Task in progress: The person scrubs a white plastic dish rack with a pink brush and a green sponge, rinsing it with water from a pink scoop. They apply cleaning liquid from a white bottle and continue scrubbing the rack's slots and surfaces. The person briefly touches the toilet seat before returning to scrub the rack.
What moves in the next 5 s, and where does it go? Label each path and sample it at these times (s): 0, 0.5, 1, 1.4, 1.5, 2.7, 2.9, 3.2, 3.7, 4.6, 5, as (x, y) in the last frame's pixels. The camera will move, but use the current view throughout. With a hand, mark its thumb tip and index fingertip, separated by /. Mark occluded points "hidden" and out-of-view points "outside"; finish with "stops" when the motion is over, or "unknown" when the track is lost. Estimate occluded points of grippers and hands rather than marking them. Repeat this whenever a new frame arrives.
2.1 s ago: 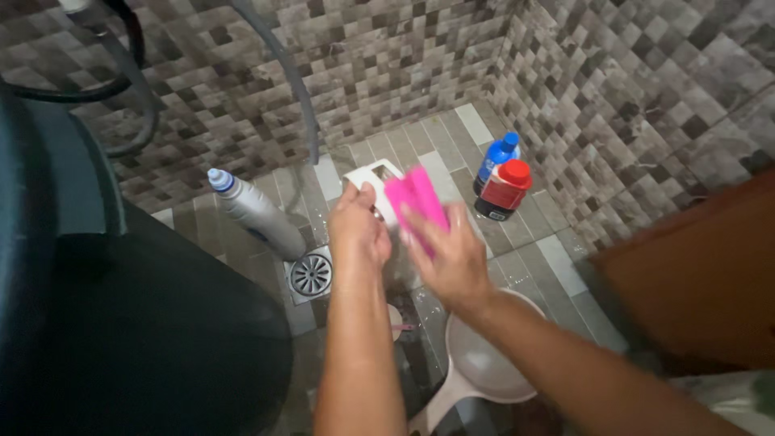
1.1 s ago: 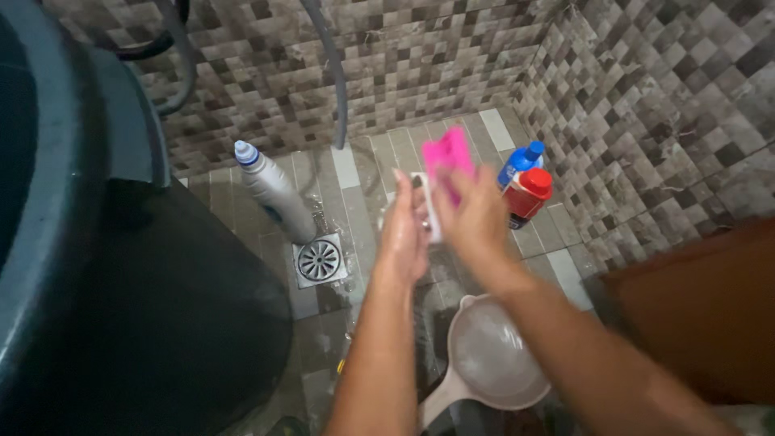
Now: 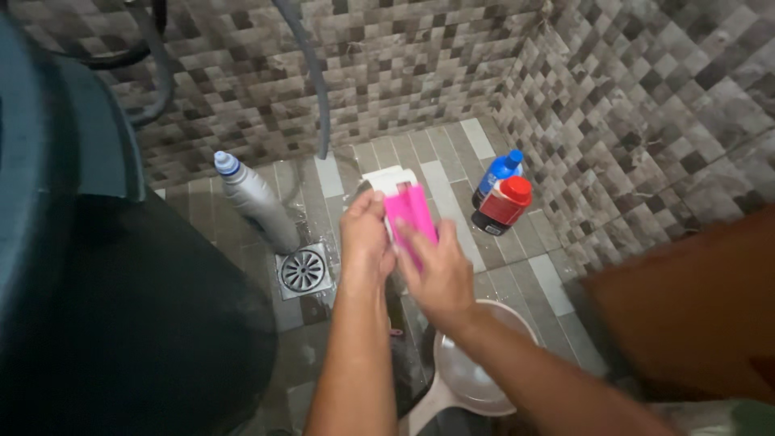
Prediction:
white slotted plastic rack: (390, 194) (417, 209) (404, 196) (401, 208) (415, 216) (376, 215) (380, 212) (386, 202) (400, 205) (402, 217) (395, 219)
pink scrub brush: (411, 220) (450, 190) (405, 213) (413, 209) (401, 204) (410, 235) (412, 231) (405, 219) (444, 172) (477, 153) (487, 164)
left hand: (380, 192)/(392, 186) (411, 230)/(416, 224) (365, 221)/(383, 230) (353, 216)/(360, 228) (370, 217)/(374, 232) (319, 199)/(341, 225) (327, 200)/(349, 224) (319, 195)/(343, 217) (344, 207)/(352, 231) (340, 219)/(347, 234) (309, 232)/(321, 236)
right hand: (396, 241)/(400, 212) (436, 211)/(445, 196) (398, 238)/(399, 218) (407, 234)/(408, 213) (393, 232)/(392, 212) (410, 264)/(401, 242) (413, 256)/(409, 236) (399, 247)/(396, 220) (425, 200)/(429, 185) (465, 178)/(471, 164) (470, 206)/(470, 162)

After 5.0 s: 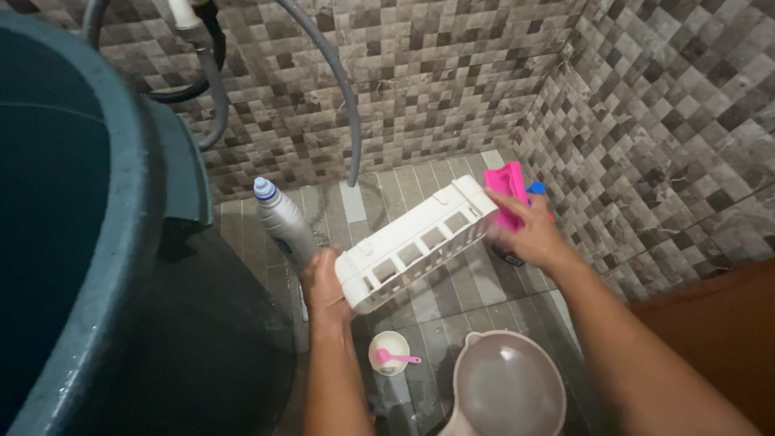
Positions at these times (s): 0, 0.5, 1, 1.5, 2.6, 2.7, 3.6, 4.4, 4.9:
white slotted plastic rack: (415, 245) (419, 263) (449, 232) (381, 286) (439, 236) (434, 245) (429, 250) stops
pink scrub brush: (506, 195) (496, 199) (488, 184) (445, 187) (493, 201) (479, 211) (461, 208) (475, 283) (475, 283)
left hand: (333, 253)/(344, 257) (333, 266)/(337, 268) (457, 263)/(426, 221) (457, 251)/(431, 224) (458, 266)/(415, 231) (453, 278)/(410, 239) (438, 269)/(416, 235) (443, 263)/(402, 240) (432, 251)/(425, 235)
right hand: (489, 234)/(490, 193) (495, 269)/(485, 207) (481, 261)/(471, 190) (433, 230)/(428, 204) (478, 222)/(485, 199) (465, 233)/(469, 209) (452, 239)/(452, 222) (498, 295)/(495, 295) (485, 341)/(475, 342)

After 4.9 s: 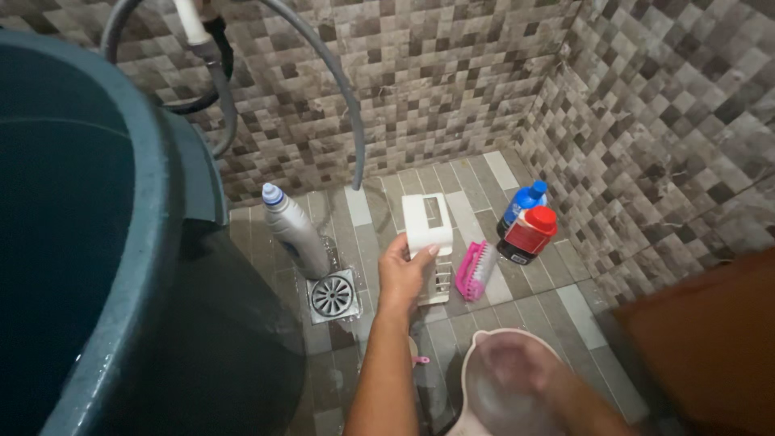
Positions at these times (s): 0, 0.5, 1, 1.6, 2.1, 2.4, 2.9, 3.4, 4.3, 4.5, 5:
white slotted plastic rack: (430, 245) (430, 236) (420, 244) (429, 240) (453, 241) (461, 249) (437, 227) (435, 235) (438, 250) (438, 250) (427, 241)
left hand: (436, 248)/(428, 233) (428, 233)/(414, 209) (381, 221)/(390, 223) (353, 213)/(361, 210) (357, 221)/(388, 231) (401, 233)/(366, 227) (424, 256)/(380, 208) (438, 253)/(390, 220) (432, 261)/(406, 215) (438, 263)/(410, 210) (433, 270)/(418, 214)
right hand: (492, 336)/(483, 337) (488, 282)/(475, 289) (496, 312)/(478, 313) (513, 243)/(485, 251) (545, 235)/(522, 226) (550, 259)/(527, 250) (504, 331)/(487, 341) (505, 282)/(475, 275) (439, 228)/(424, 196) (430, 234)/(430, 207) (438, 241)/(436, 214)

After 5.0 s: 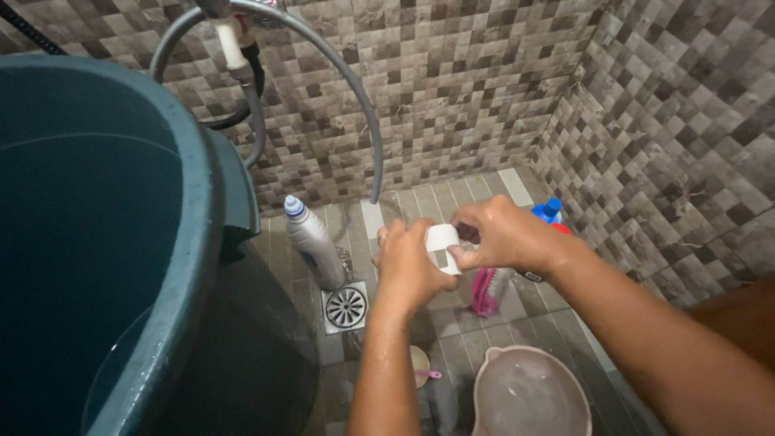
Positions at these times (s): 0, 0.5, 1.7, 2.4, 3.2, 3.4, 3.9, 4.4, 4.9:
white slotted plastic rack: (446, 254) (441, 246) (468, 246) (486, 234) (437, 220) (448, 218) (438, 234) (426, 209) (459, 189)
left hand: (451, 283)/(437, 228) (430, 263)/(406, 215) (474, 289)/(449, 217) (418, 244)/(431, 220) (420, 229)/(408, 211) (433, 232)/(424, 215) (404, 244)/(401, 220) (446, 258)/(425, 239) (439, 259)/(413, 224)
right hand: (457, 255)/(455, 229) (513, 362)/(510, 378) (515, 213)/(504, 216) (554, 237)/(559, 220) (534, 337)/(519, 333) (498, 236)/(476, 230) (474, 272)/(461, 253) (437, 288)/(426, 272) (448, 288)/(428, 272)

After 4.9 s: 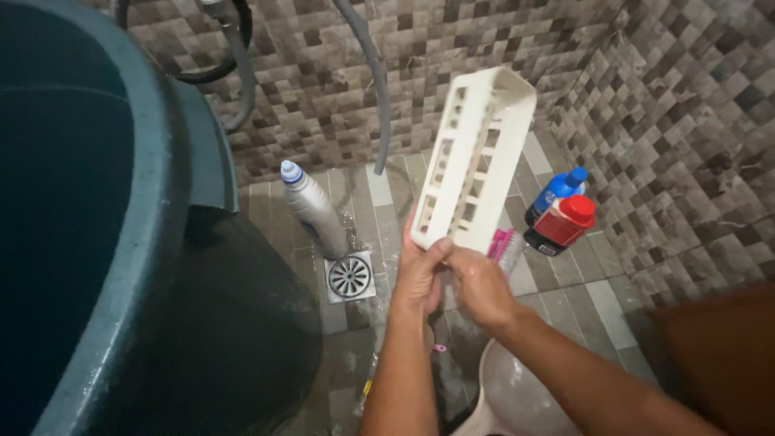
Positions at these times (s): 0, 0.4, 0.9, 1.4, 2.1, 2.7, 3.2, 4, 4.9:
white slotted plastic rack: (475, 163) (463, 196) (407, 182) (428, 180) (456, 216) (440, 234) (446, 250) (442, 253) (436, 255)
pink scrub brush: (505, 251) (505, 251) (501, 255) (526, 270) (522, 270) (527, 261) (444, 289) (447, 276) (467, 290)
left hand: (450, 242)/(421, 202) (440, 250)/(418, 226) (390, 223)/(363, 207) (367, 226)/(376, 209) (401, 238)/(390, 212) (414, 257)/(393, 227) (428, 270)/(403, 247) (426, 264)/(402, 247) (431, 229)/(396, 207)
right hand: (457, 272)/(436, 254) (463, 291)/(436, 270) (485, 273)/(487, 259) (527, 279)/(532, 268) (515, 266)/(517, 248) (537, 260)/(544, 253) (435, 309)/(427, 281) (443, 302)/(438, 286) (462, 316)/(457, 291)

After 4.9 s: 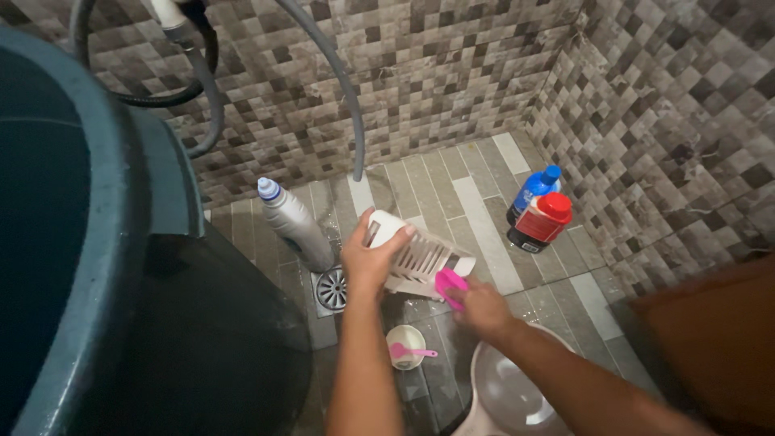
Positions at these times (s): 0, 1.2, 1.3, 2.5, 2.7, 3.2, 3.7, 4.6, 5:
white slotted plastic rack: (418, 257) (434, 185) (423, 183) (437, 200) (445, 212) (453, 225) (456, 234) (462, 226) (444, 202)
pink scrub brush: (452, 288) (427, 252) (426, 258) (431, 264) (489, 194) (506, 202) (497, 230) (456, 263) (436, 266)
left hand: (410, 231)/(375, 211) (377, 236)/(401, 225) (376, 234)/(399, 222) (393, 239)/(406, 232) (398, 241)/(412, 240) (410, 247)/(417, 246) (414, 247)/(418, 248) (415, 247)/(427, 246) (395, 243)/(420, 241)
right hand: (449, 315)/(443, 290) (428, 288)/(420, 270) (424, 286)/(417, 266) (444, 281)/(425, 256) (495, 212)/(476, 197) (507, 242)/(483, 215) (506, 253)/(490, 235) (470, 291)/(441, 273) (455, 297)/(432, 279)

